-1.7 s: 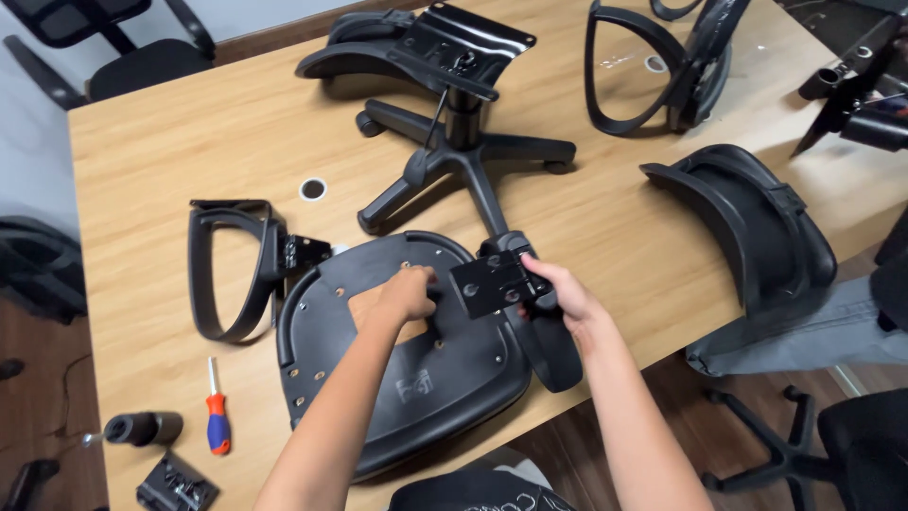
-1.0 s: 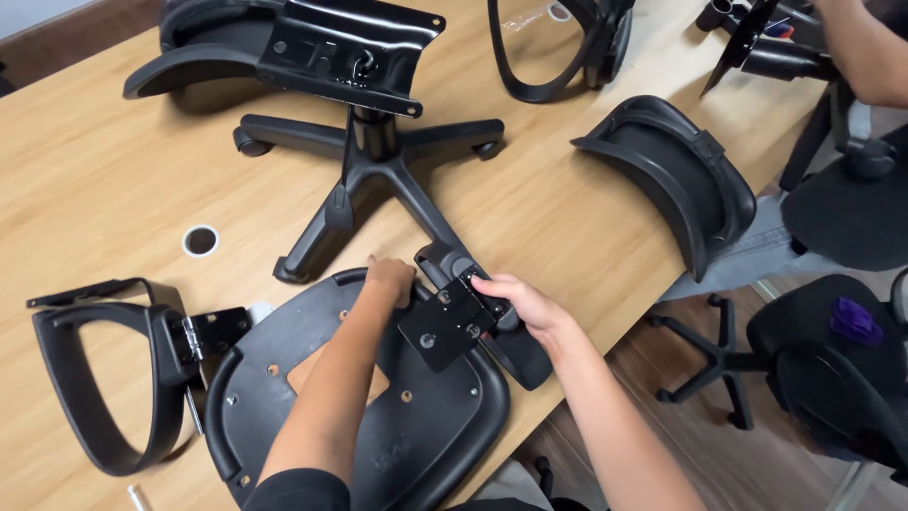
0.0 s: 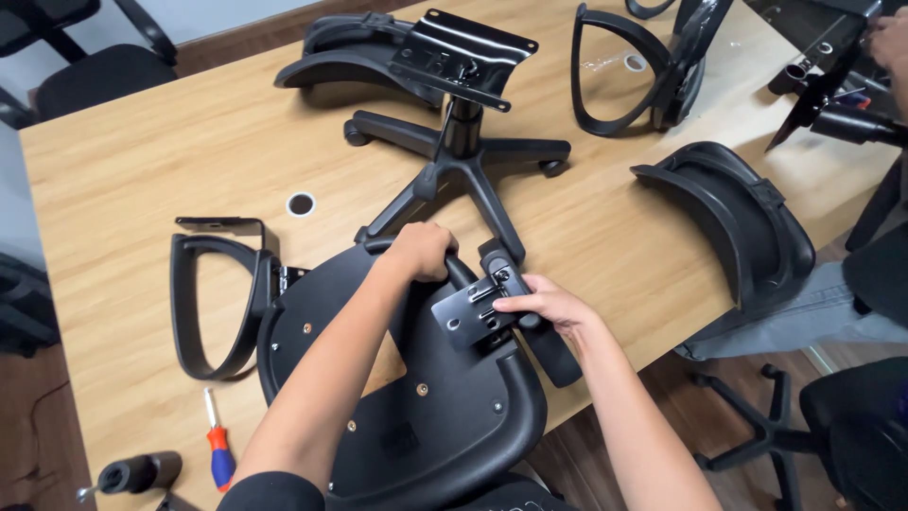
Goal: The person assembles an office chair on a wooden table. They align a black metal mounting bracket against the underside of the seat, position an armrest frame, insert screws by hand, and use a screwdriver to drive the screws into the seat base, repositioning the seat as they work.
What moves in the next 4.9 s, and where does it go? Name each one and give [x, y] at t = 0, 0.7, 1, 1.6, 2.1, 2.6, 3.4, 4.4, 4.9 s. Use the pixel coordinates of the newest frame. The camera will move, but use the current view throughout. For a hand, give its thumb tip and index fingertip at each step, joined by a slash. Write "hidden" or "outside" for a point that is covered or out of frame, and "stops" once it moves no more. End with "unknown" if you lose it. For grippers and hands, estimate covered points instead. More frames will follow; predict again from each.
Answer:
black chair seat: [400, 376] [396, 402] [389, 412] [375, 420] [376, 417] [371, 412] [366, 401] stops
black loop armrest with metal bracket: [514, 309] [516, 321] [512, 321] [507, 323] [506, 321] [514, 318] [522, 327] [524, 323] [527, 296]
left hand: [434, 269]/[449, 258] [416, 277]/[437, 263] [416, 284]/[429, 257] [413, 357]/[404, 340] [417, 355]/[406, 348] [418, 353]/[407, 348] [435, 363]/[422, 338] [445, 381]/[424, 336] [458, 378]/[410, 317]
right hand: [498, 304]/[491, 294] [486, 336]/[487, 314] [484, 338]/[483, 313] [481, 327]/[472, 307] [481, 327]/[472, 309] [496, 332]/[486, 320] [486, 341]/[484, 313] [497, 332]/[495, 307] [500, 303]/[498, 283]

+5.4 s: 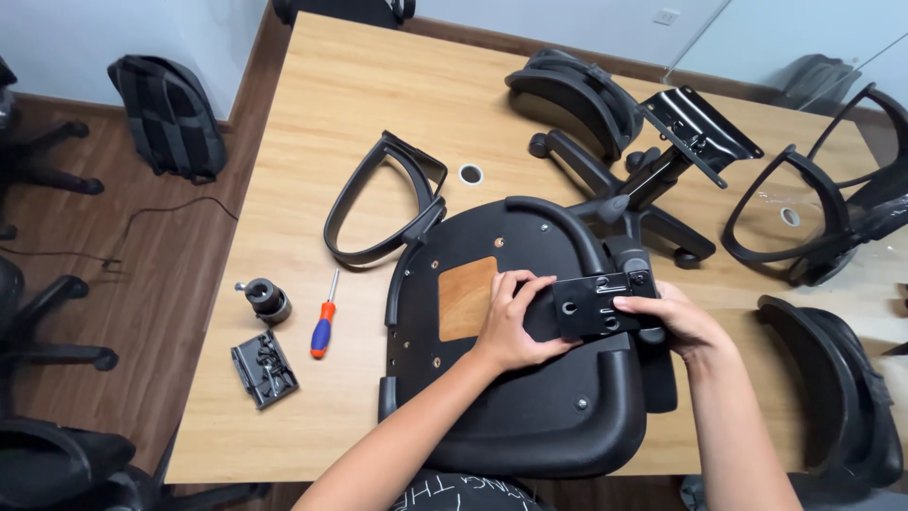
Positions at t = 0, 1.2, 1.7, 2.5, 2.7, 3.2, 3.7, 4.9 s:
black chair seat: [511, 338] [541, 337] [551, 320] [528, 331] [509, 330] [501, 327] [499, 321] [426, 321]
black loop armrest with metal bracket: [633, 309] [612, 275] [609, 243] [573, 245] [556, 243] [533, 233] [513, 231] [414, 246]
left hand: [574, 343]/[552, 282] [543, 299]/[516, 279] [557, 300]/[527, 273] [544, 323]/[497, 294] [534, 329]/[486, 299] [513, 315]/[468, 290] [495, 310]/[457, 285] [301, 355]/[303, 336]
right hand: [621, 303]/[609, 290] [591, 257]/[581, 247] [574, 249]/[582, 182] [533, 259]/[567, 194] [519, 270]/[542, 192] [490, 271]/[535, 194] [498, 295]/[510, 193] [411, 299]/[409, 199]

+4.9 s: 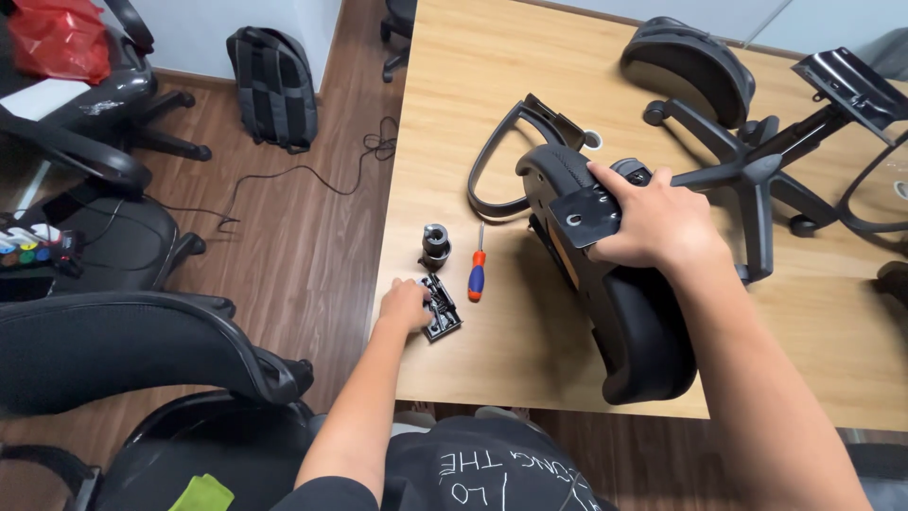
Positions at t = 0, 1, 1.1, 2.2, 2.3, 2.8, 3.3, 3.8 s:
black chair seat: [613, 277] [614, 276] [616, 278] [661, 273] [662, 273] [669, 277] [667, 278] [674, 274]
black loop armrest with metal bracket: [603, 207] [613, 203] [615, 205] [683, 185] [685, 185] [694, 185] [698, 186] [702, 183]
small dark screw: hidden hidden hidden [518, 263] [521, 260] [518, 216] [539, 220] [580, 237]
left hand: [428, 317]/[427, 300] [442, 318]/[448, 321] [439, 316]/[443, 317] [521, 267]/[519, 245] [524, 266]/[525, 242] [513, 218]/[526, 211] [530, 224]/[539, 208] [577, 244]/[579, 222]
right hand: [602, 256]/[594, 164] [608, 256]/[600, 159] [612, 256]/[602, 160] [669, 243]/[667, 143] [671, 243]/[667, 142] [680, 242]/[674, 142] [684, 244]/[677, 141] [688, 236]/[679, 142]

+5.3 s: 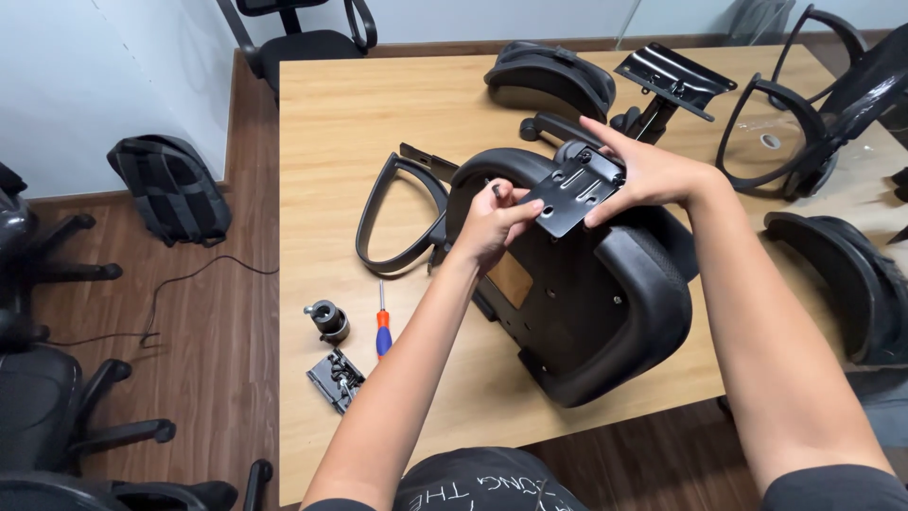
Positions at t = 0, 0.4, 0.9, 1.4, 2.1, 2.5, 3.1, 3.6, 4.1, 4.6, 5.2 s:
black loop armrest with metal bracket: [599, 192] [613, 202] [649, 178] [682, 159] [675, 138] [674, 136] [680, 138] [685, 138] [683, 139] [693, 146] [699, 158]
small dark screw: [492, 185] [498, 196] [506, 217] [514, 221] [539, 223] [549, 233] [555, 237] stops
left hand: [538, 205]/[508, 194] [533, 215]/[507, 203] [542, 239]/[515, 225] [548, 238]/[519, 229] [533, 225]/[539, 223] [548, 240]/[539, 231] [555, 240]/[547, 229] [560, 241]/[553, 229] [554, 243]/[554, 230] [552, 237]/[544, 228] [555, 236]/[552, 227]
right hand: [593, 226]/[585, 119] [594, 224]/[575, 159] [597, 203]/[576, 141] [574, 208]/[577, 138] [586, 197]/[591, 126] [574, 197]/[576, 130] [577, 201]/[578, 131] [577, 204]/[576, 131] [575, 202]/[577, 130] [572, 203]/[581, 131] [576, 205]/[586, 134]

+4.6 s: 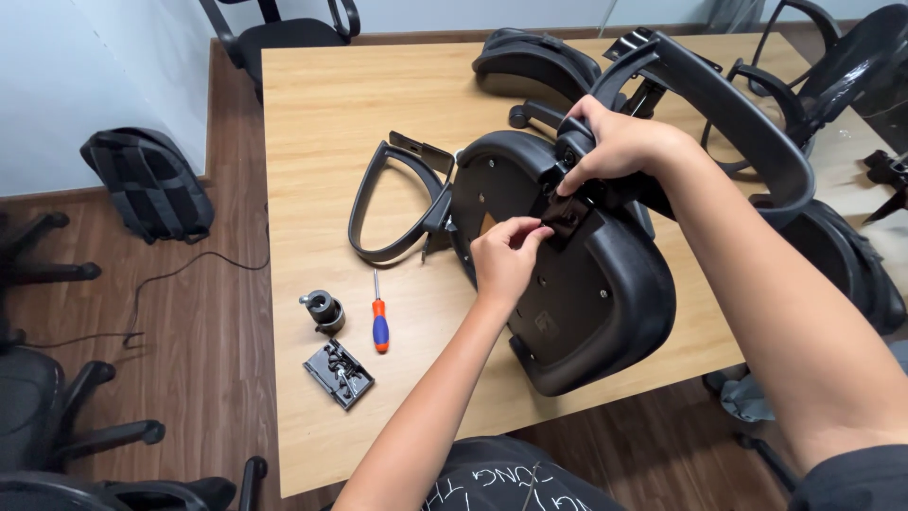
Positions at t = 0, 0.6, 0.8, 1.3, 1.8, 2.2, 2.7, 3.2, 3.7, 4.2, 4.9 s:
black chair seat: [563, 267] [564, 276] [565, 277] [564, 276] [561, 273] [564, 275] [565, 276] [562, 276] [564, 276] [564, 275] [538, 276]
black loop armrest with metal bracket: [684, 133] [689, 146] [692, 144] [689, 146] [682, 143] [688, 143] [686, 140] [682, 141] [684, 141] [685, 141] [636, 131]
small dark screw: [548, 227] [558, 226] [557, 227] [556, 224] [553, 221] [557, 231] [559, 233] [553, 227] [551, 223] [550, 231] [527, 222]
left hand: [545, 228]/[538, 220] [548, 228]/[546, 218] [549, 226]/[543, 224] [551, 227]/[544, 213] [550, 224]/[542, 213] [541, 232]/[550, 219] [553, 231]/[549, 221] [550, 226]/[542, 222] [549, 221]/[537, 228] [541, 238]/[544, 220] [467, 259]/[457, 246]
right hand: [566, 194]/[572, 121] [569, 195]/[576, 124] [569, 194]/[577, 123] [570, 194]/[577, 125] [568, 192]/[574, 125] [570, 194]/[576, 127] [568, 193]/[573, 124] [566, 195]/[571, 125] [567, 194]/[572, 126] [568, 195]/[573, 126] [525, 208]/[519, 130]

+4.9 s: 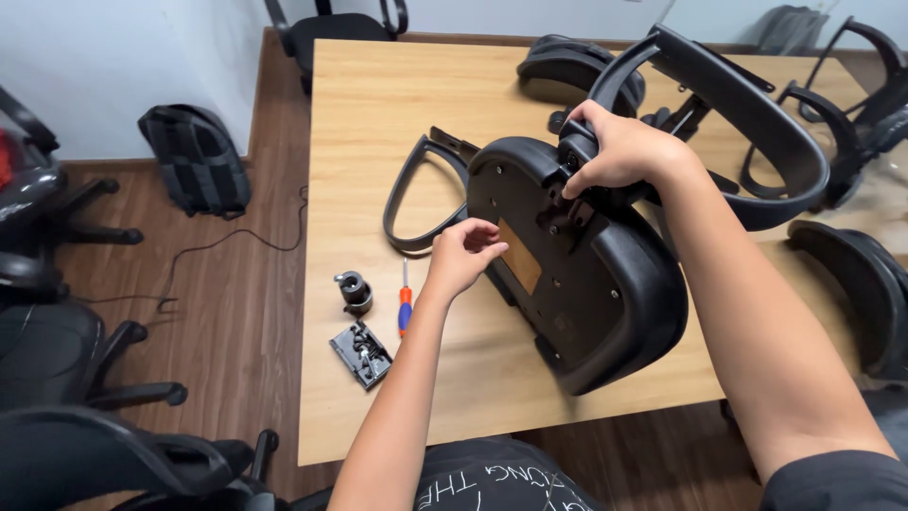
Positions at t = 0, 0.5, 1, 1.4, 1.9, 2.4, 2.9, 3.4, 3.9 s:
black chair seat: [576, 267] [571, 273] [564, 269] [590, 258] [581, 244] [573, 242] [565, 250] stops
black loop armrest with metal bracket: [692, 131] [669, 122] [642, 111] [624, 101] [596, 99] [583, 97] [585, 100] [593, 95] [601, 96]
left hand: [505, 246]/[496, 233] [546, 244]/[474, 182] [556, 232]/[483, 201] [559, 230]/[534, 175] [542, 212]/[517, 149] [549, 210]/[519, 150] [545, 195]/[510, 141] [378, 317]/[374, 313] [360, 364]/[360, 345]
right hand: [571, 198]/[573, 123] [556, 213]/[542, 140] [578, 209]/[532, 145] [594, 200]/[530, 140] [582, 178]/[596, 101] [578, 191]/[600, 157] [570, 180]/[604, 157] [577, 172]/[635, 164] [577, 177]/[638, 170]

